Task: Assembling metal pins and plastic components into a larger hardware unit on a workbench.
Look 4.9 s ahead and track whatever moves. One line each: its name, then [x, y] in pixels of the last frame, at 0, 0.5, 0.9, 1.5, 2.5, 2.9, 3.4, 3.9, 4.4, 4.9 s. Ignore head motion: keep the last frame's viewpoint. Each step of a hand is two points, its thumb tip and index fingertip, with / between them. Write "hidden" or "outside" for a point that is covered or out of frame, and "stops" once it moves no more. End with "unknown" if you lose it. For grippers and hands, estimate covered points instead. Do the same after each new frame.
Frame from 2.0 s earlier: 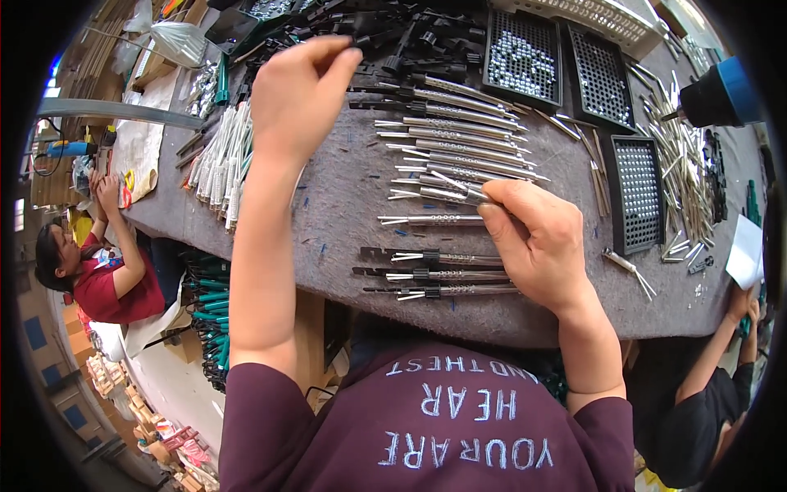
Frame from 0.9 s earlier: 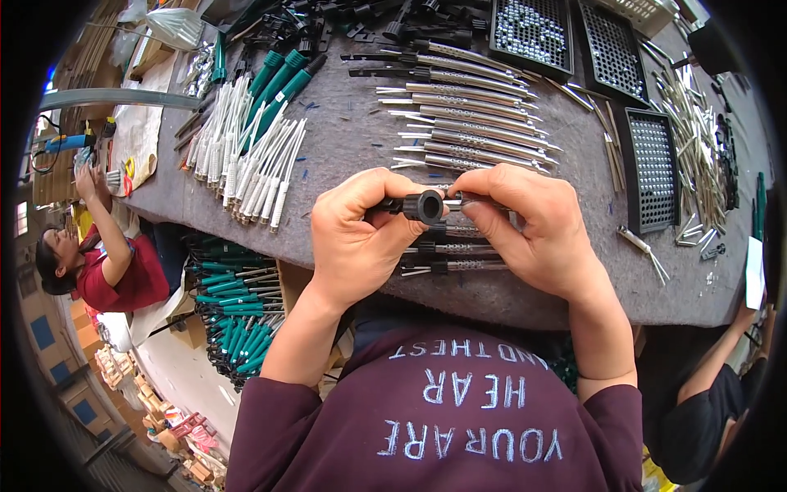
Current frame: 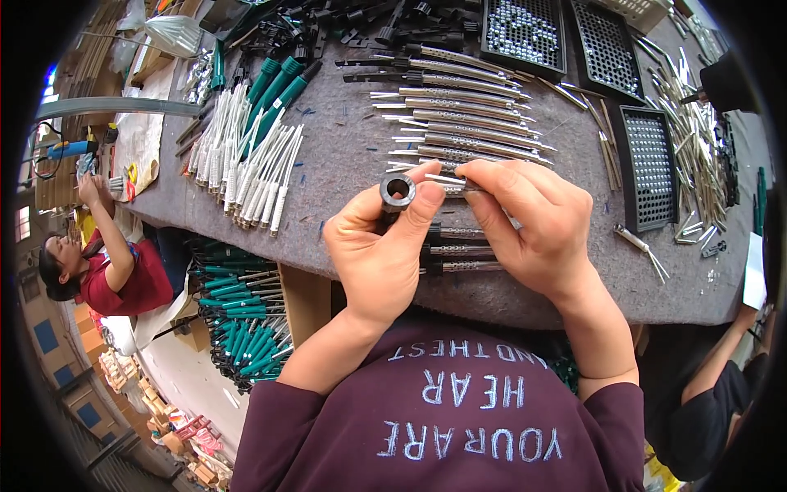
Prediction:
perforated metal tube with white wires: [467, 189] [479, 185] [479, 192] [512, 183] [461, 206] [463, 204] [467, 206] [462, 206] [477, 212] [479, 213]
black plastic collar piece: [395, 196] [389, 168] [400, 194] [387, 155] [414, 203] [417, 201] [432, 206] [430, 204] [429, 211] [432, 211]
left hand: [431, 192]/[431, 170] [432, 158]/[444, 146] [449, 198]/[452, 175] [403, 177]/[385, 138] [392, 208]/[394, 188] [395, 212]/[400, 187] [407, 214]/[416, 185] [403, 212]/[411, 187] [410, 220]/[419, 188] [420, 222]/[423, 193]
right hand: [469, 193]/[465, 172] [475, 194]/[473, 167] [473, 204]/[467, 178] [486, 186]/[483, 160] [470, 212]/[456, 190] [471, 210]/[459, 191] [469, 213]/[459, 192] [458, 220]/[455, 194] [454, 222]/[461, 191] [455, 225]/[460, 191]

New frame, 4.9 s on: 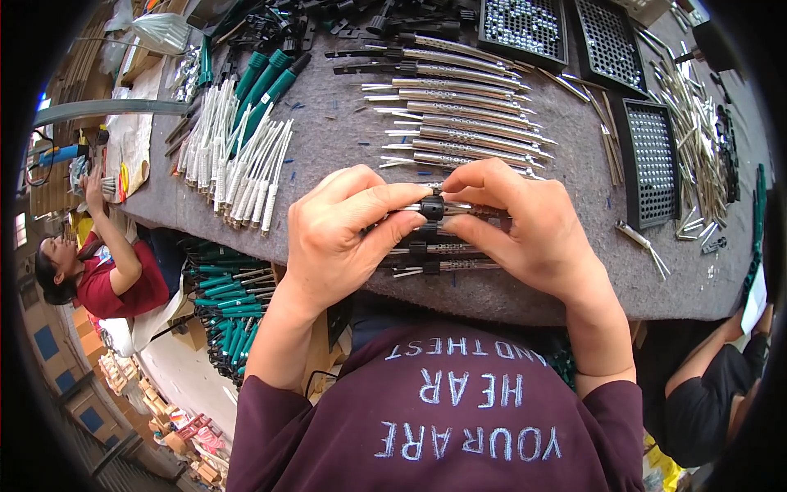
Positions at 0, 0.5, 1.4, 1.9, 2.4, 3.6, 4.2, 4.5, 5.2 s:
perforated metal tube with white wires: hidden hidden [455, 186] [454, 177] [478, 146] [467, 185] [503, 153] stops
black plastic collar piece: hidden hidden hidden hidden hidden hidden hidden [306, 17] [353, 150]
left hand: [415, 220]/[417, 190] [411, 221]/[409, 191] [388, 201]/[389, 178] [397, 182]/[392, 175] [402, 161]/[385, 84] [427, 193]/[421, 171] [302, 32]/[277, 31] [314, 18]/[297, 19] [332, 155]/[341, 148]
right hand: [451, 223]/[456, 187] [459, 223]/[458, 200] [479, 195]/[481, 186] [476, 185]/[482, 175] [469, 161]/[470, 141] [453, 196]/[452, 178] [481, 158]/[480, 141] [481, 155]/[482, 139] [483, 152]/[484, 136]

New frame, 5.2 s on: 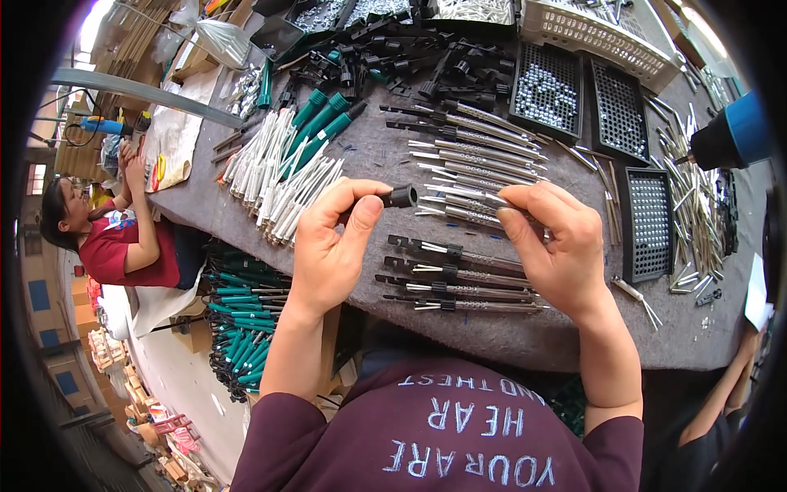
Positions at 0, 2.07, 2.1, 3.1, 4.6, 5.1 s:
perforated metal tube with white wires: [521, 212] [504, 234] [504, 234] [484, 238] [495, 247] [483, 244]
black plastic collar piece: [396, 197] [445, 222] [445, 223] [442, 234] stops
left hand: [379, 198]/[385, 193] [427, 234]/[430, 204] [428, 235]/[432, 205] [435, 252]/[436, 218] [445, 253]/[448, 227] [432, 219]/[428, 209]
right hand: [502, 212]/[504, 198] [489, 238]/[488, 227] [489, 238]/[488, 227] [481, 248]/[484, 237] [500, 234]/[502, 219] [493, 229]/[501, 223]

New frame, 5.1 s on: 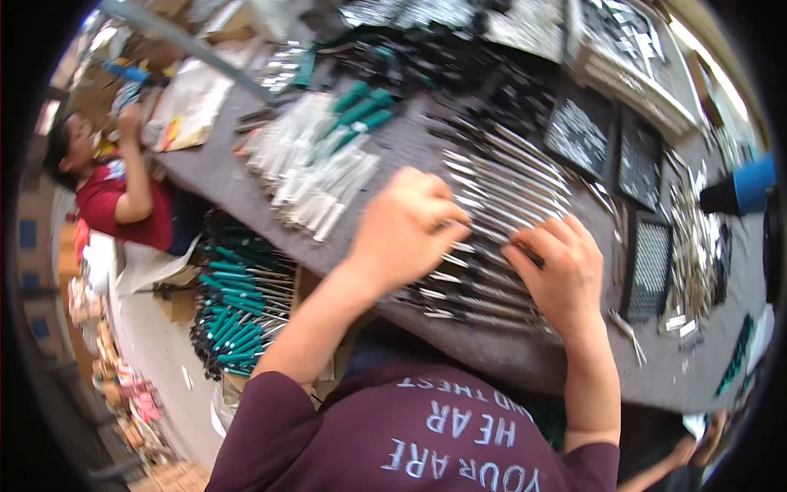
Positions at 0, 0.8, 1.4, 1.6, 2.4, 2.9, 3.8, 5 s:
perforated metal tube with white wires: hidden hidden [519, 237] [521, 244] [524, 247] [526, 248] [538, 239] [546, 236]
left hand: [461, 230]/[460, 220] [510, 219]/[499, 208] [483, 231]/[494, 214] [479, 240]/[495, 223] [479, 246]/[491, 224] [481, 245]/[491, 224] [495, 210]/[505, 175] [420, 184]/[400, 199]
right hand: [515, 250]/[525, 247] [537, 241]/[545, 236] [520, 251]/[525, 232] [520, 256]/[525, 239] [513, 259]/[520, 239] [512, 258]/[520, 240] [526, 244]/[530, 233] [533, 237]/[536, 227]

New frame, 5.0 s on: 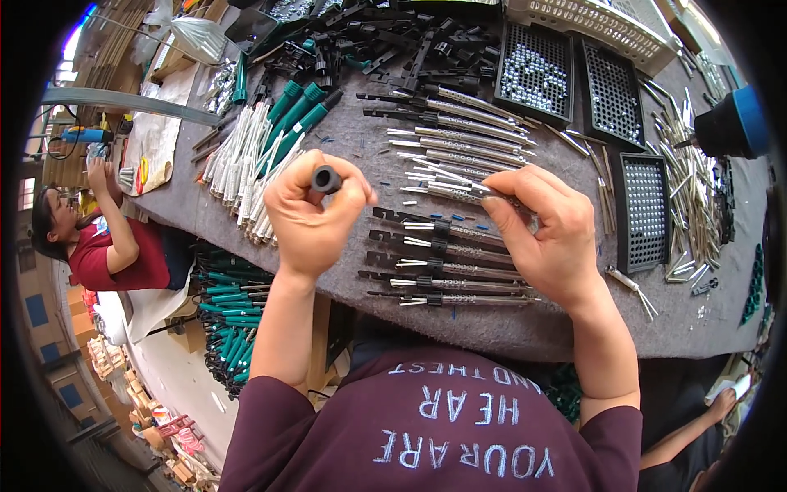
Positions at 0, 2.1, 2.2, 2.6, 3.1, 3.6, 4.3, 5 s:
perforated metal tube with white wires: [504, 198] [489, 221] [489, 221] [490, 220] [491, 217] [488, 215] [491, 213] [483, 223]
black plastic collar piece: [325, 181] [399, 213] [399, 210] [398, 210] [401, 207] [406, 209] [407, 206] [431, 214]
left hand: [354, 176]/[336, 197] [401, 233]/[402, 194] [400, 231]/[401, 190] [401, 230]/[391, 193] [397, 227]/[393, 191] [407, 228]/[400, 194] [398, 220]/[401, 184] [419, 228]/[421, 194]
right hand: [489, 202]/[491, 190] [475, 226]/[477, 214] [476, 227]/[477, 215] [478, 228]/[478, 215] [480, 225]/[479, 211] [482, 222]/[480, 206] [486, 217]/[485, 204] [478, 228]/[477, 217]

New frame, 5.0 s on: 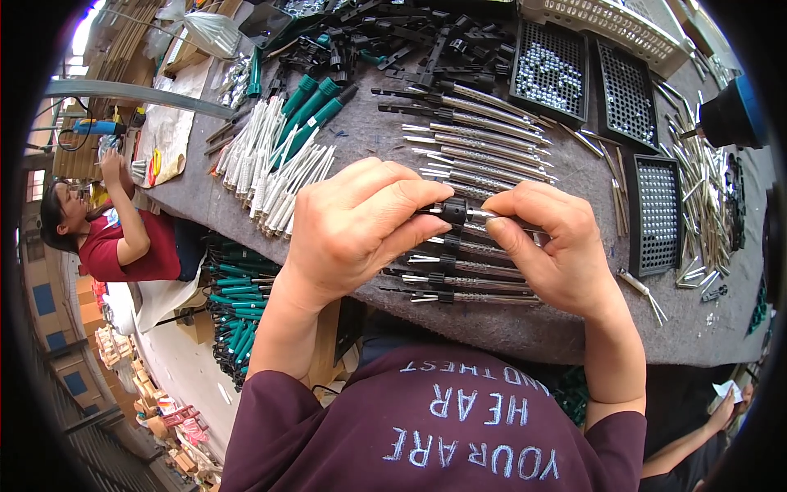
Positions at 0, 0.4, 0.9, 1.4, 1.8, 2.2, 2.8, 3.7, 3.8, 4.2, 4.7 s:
left hand: [433, 224]/[436, 190] [436, 226]/[432, 190] [430, 231]/[440, 199] [435, 232]/[442, 202] [435, 233]/[442, 203] [438, 230]/[447, 201] [444, 230]/[452, 204] [424, 209]/[430, 193] [425, 209]/[435, 195] [431, 206]/[435, 192] [434, 226]/[444, 196]

